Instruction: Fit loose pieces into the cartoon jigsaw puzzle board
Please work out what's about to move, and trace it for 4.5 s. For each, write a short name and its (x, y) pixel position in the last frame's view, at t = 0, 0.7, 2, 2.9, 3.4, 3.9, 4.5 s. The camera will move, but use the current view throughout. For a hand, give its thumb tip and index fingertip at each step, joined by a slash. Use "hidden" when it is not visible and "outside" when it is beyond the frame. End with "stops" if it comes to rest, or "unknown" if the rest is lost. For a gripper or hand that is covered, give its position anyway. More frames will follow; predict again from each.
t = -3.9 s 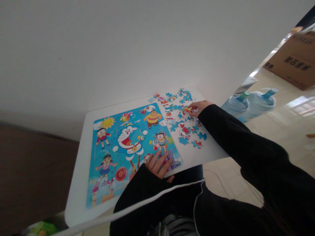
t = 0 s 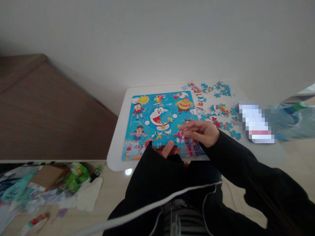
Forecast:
pink and blue puzzle piece: (181, 134) (172, 98) (163, 98) stops
right hand: (182, 136)/(179, 130) (174, 98)/(171, 96) (164, 106)/(163, 100) (170, 101)/(166, 99) (168, 102)/(163, 99) (167, 108)/(163, 100) (168, 106)/(162, 100)

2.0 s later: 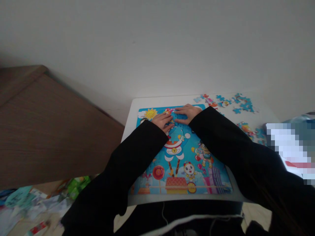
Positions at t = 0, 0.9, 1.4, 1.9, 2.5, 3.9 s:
pink and blue puzzle piece: (173, 111) (176, 112) (174, 113) (174, 113) (174, 112) (202, 150)
left hand: (174, 124)/(172, 117) (175, 125)/(178, 121) (174, 124)/(178, 122) (173, 127)/(177, 125) (168, 125)/(177, 122) (186, 150)/(190, 141)
right hand: (174, 120)/(172, 112) (181, 115)/(176, 112) (178, 115)/(172, 112) (177, 121)/(172, 112) (178, 120)/(172, 113) (206, 151)/(202, 149)

